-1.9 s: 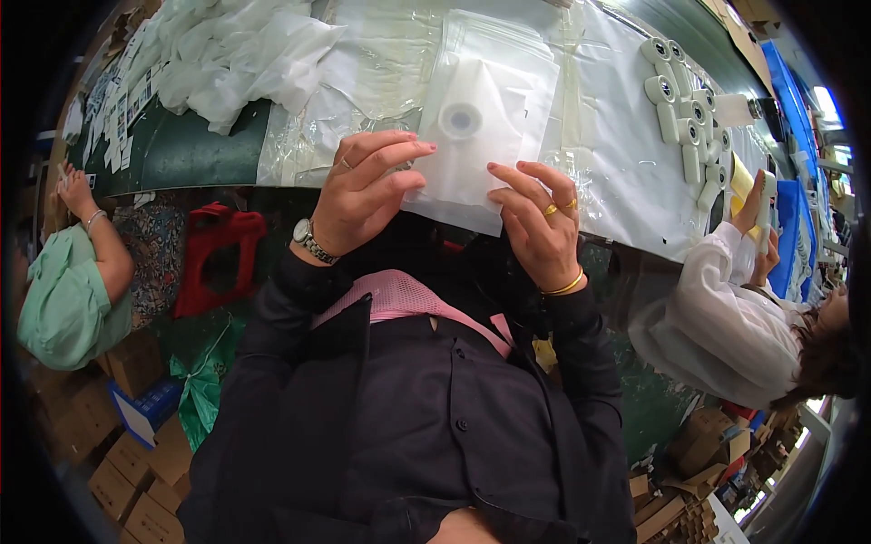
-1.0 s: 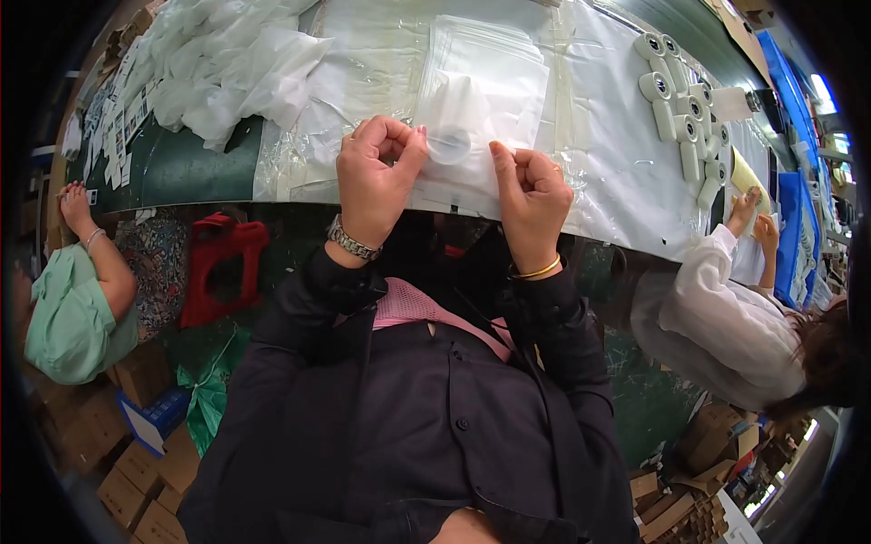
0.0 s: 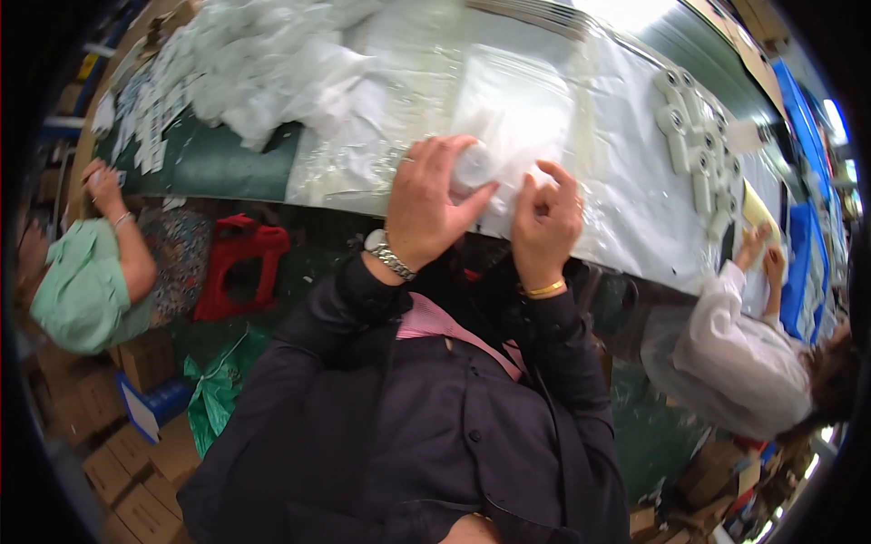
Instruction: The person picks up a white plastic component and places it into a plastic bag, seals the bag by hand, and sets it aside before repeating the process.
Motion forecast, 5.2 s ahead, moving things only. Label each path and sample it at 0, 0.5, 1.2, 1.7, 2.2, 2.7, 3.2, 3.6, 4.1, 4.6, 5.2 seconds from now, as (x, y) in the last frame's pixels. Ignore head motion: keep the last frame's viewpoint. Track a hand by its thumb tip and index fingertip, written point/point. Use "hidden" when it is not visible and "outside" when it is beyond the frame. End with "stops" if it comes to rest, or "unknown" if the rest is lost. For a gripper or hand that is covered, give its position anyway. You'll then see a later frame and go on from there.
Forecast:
white mini fan in frosted bag: (483, 152) (237, 113) hidden hidden hidden hidden hidden hidden hidden hidden hidden
white mini fan: (675, 136) (675, 136) (675, 136) (675, 136) (644, 147) (645, 172) (587, 202) (519, 214) (532, 223) (582, 210) (561, 201)
left hand: (490, 177)/(470, 139) (245, 133)/(223, 138) (304, 127)/(287, 124) (431, 158)/(430, 154) (437, 164)/(433, 161) (438, 166)/(434, 163) unknown
right hand: (529, 178)/(542, 163) (530, 180)/(534, 170) (535, 180)/(540, 178) (647, 134)/(666, 127) (631, 142)/(633, 142) (603, 182)/(626, 163) (525, 234)/(565, 196) (469, 264)/(495, 215) (465, 276)/(508, 211) (505, 246)/(566, 201) (496, 241)/(554, 196)

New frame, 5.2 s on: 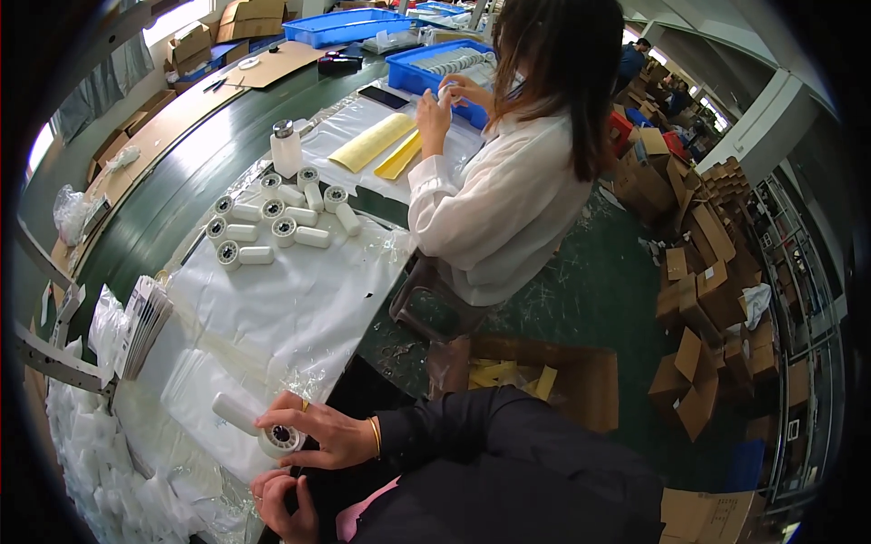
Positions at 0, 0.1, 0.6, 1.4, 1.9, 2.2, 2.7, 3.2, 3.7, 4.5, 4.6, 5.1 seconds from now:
white mini fan: (256, 423) (260, 410) (267, 417) (281, 450) (273, 454) (263, 437) (256, 435) (233, 412) (210, 404) stops
frosted plastic bag: (220, 415) (220, 415) (220, 415) (232, 419) (222, 408) (220, 402) (229, 418) (229, 413) (237, 412) (241, 418) stops
left hand: (301, 477)/(297, 489) (291, 478)/(290, 490) (255, 456)/(247, 459) (256, 435)/(252, 439) (243, 451)/(242, 452) (253, 441)/(246, 442) (273, 454)/(235, 445) (279, 460)/(243, 444) (251, 428)/(205, 403) (268, 461)/(243, 449) (273, 462)/(246, 449) (282, 478)/(256, 461)
right hand: (289, 462)/(258, 417) (294, 457)/(266, 412) (305, 446)/(275, 400) (320, 462)/(285, 439) (303, 473)/(279, 449) (286, 455)/(264, 425) (291, 443)/(261, 425) (278, 422)/(252, 398) (293, 418)/(269, 398) (304, 411)/(288, 391) (311, 405)/(299, 396) (294, 460)/(279, 457)

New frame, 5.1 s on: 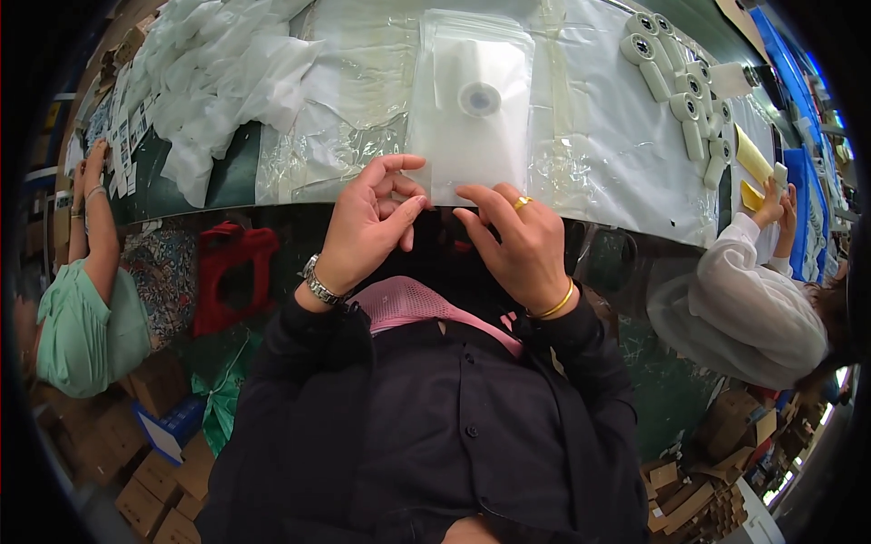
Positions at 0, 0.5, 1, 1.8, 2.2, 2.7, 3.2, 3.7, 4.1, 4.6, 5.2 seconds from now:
white mini fan: (475, 86) (475, 86) (475, 86) (475, 86) (475, 86) (476, 83) (450, 93) (449, 89) (457, 105) stops
frosted plastic bag: (474, 122) (474, 122) (474, 122) (473, 124) (474, 119) (479, 118) (455, 125) (453, 125) (457, 133) (457, 133) (467, 108)
left hand: (424, 203)/(419, 161) (443, 238)/(451, 190) (402, 160)/(408, 169) (436, 175)/(435, 194) (439, 172)/(439, 194) (429, 167)/(426, 191) (383, 166)/(381, 178) (370, 171)/(367, 177) (374, 201)/(377, 208) (387, 180)/(424, 161) (417, 144)/(417, 137)
right hand: (465, 211)/(464, 192) (472, 238)/(463, 226) (624, 280)/(625, 276) (457, 201)/(461, 191) (443, 193)/(453, 184) (469, 203)/(479, 200) (596, 223)/(599, 219) (633, 231)/(640, 228) (593, 219)/(601, 219) (523, 196)/(515, 185) (502, 160)/(512, 156)

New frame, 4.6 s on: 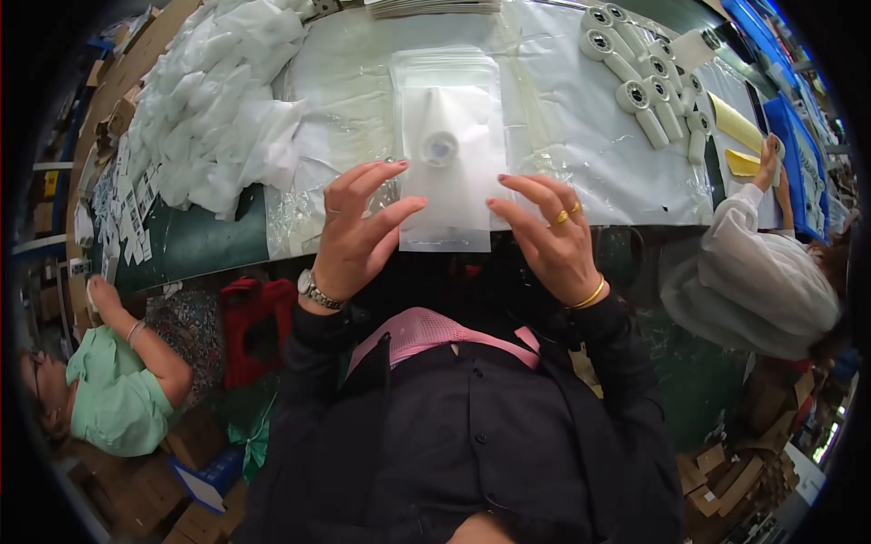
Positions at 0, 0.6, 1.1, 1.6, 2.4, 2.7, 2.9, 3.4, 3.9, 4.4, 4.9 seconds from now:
white mini fan: (438, 135) (442, 138) (436, 137) (403, 133) (370, 127) (326, 123) (272, 141) (290, 83) hidden hidden hidden
frosted plastic bag: (445, 169) (449, 141) (445, 136) (412, 128) (382, 120) (333, 115) (279, 129) (299, 76) hidden hidden hidden
white mini fan: (641, 112) (641, 112) (641, 112) (641, 112) (641, 112) (641, 112) (641, 112) (641, 112) (639, 108) (621, 129) (498, 200)
left hand: (389, 221)/(418, 199) (410, 183)/(409, 177) (413, 134)/(407, 147) (379, 130)/(376, 138) (372, 126)/(362, 107) (324, 144)/(313, 123) (281, 145)/(260, 131) (294, 97)/(286, 80) (340, 131)/(334, 106) (458, 217)/(461, 189) (453, 211)/(447, 201)
right hand: (516, 214)/(506, 206) (490, 184)/(499, 178) (478, 145)/(488, 154) (451, 156)/(465, 163) (462, 147)/(471, 136) (494, 158)/(493, 150) (490, 163)/(494, 153) (491, 160)/(494, 154) (625, 107)/(652, 109) (587, 127)/(619, 121) (498, 248)/(507, 203)

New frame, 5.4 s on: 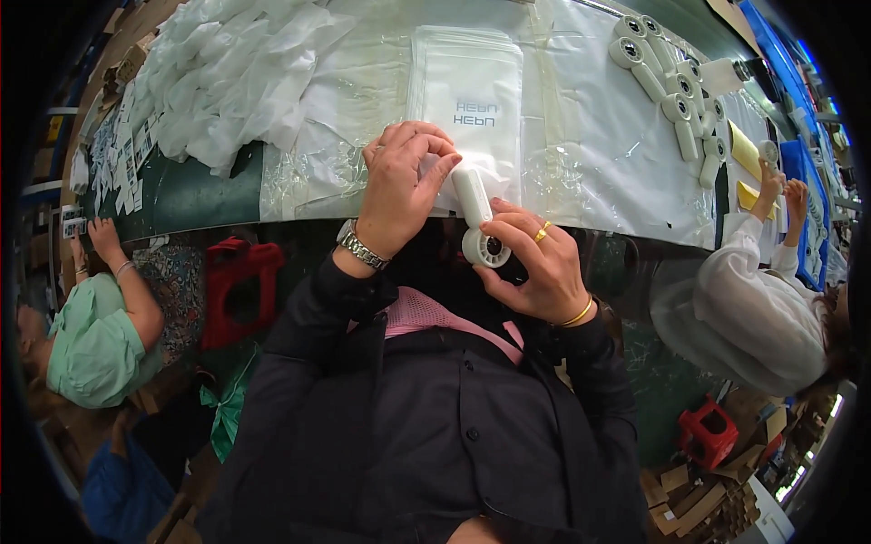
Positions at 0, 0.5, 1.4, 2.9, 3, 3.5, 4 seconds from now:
white mini fan: (478, 220) (480, 190) (479, 109) (480, 120) (480, 120) (475, 131) (475, 134)
frosted plastic bag: (470, 129) (472, 130) (469, 128) (469, 133) (468, 136) (463, 158) (462, 161)
left hand: (454, 163)/(447, 158) (463, 176)/(457, 167) (433, 203)/(426, 207) (434, 195)/(440, 213) (431, 193)/(435, 211) (409, 201)/(412, 212) (408, 202)/(411, 213)
right hand: (484, 261)/(485, 220) (475, 230)/(492, 186) (500, 167)/(515, 137) (444, 220)/(451, 210) (449, 224)/(458, 215) (601, 235)/(610, 228) (513, 228)/(513, 216)

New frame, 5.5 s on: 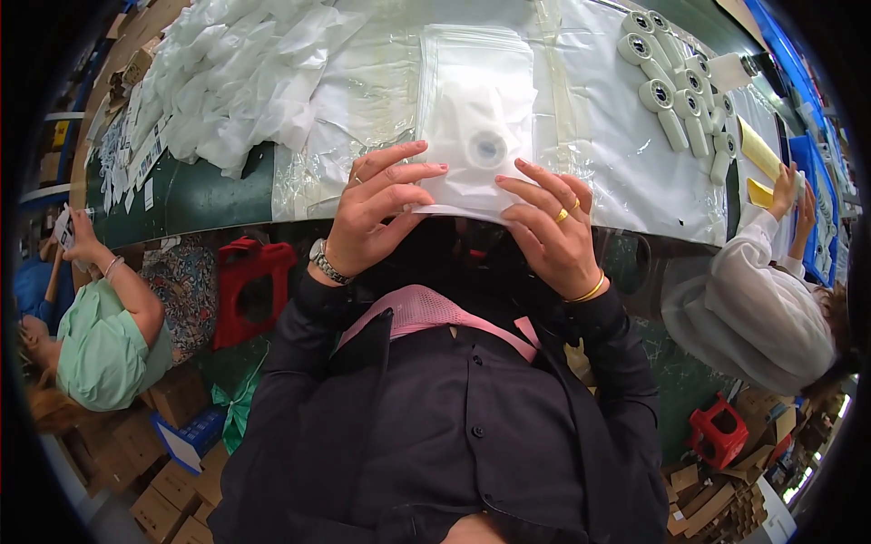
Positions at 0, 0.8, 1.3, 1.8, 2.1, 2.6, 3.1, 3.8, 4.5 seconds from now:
white mini fan: (486, 135) (477, 141) (485, 134) (475, 111) (298, 61) hidden hidden hidden hidden
frosted plastic bag: (479, 147) (485, 125) (483, 117) (474, 99) (292, 47) hidden hidden hidden hidden
white mini fan: (664, 110) (664, 110) (664, 110) (664, 110) (664, 110) (664, 110) (666, 109) (636, 129) (526, 186)
left hand: (420, 205)/(427, 201) (450, 132)/(434, 146) (494, 159)/(467, 122) (458, 126)/(452, 97) (303, 75)/(280, 62) (258, 57)/(263, 35) (366, 123)/(368, 95) (461, 193)/(469, 173) (469, 191)/(476, 161)
right hand: (509, 217)/(505, 211) (508, 145)/(519, 167) (516, 150)/(532, 142) (551, 150)/(560, 140) (542, 152)/(546, 146) (527, 152)/(530, 147) (630, 113)/(648, 109) (596, 122)/(631, 118) (516, 223)/(539, 182)

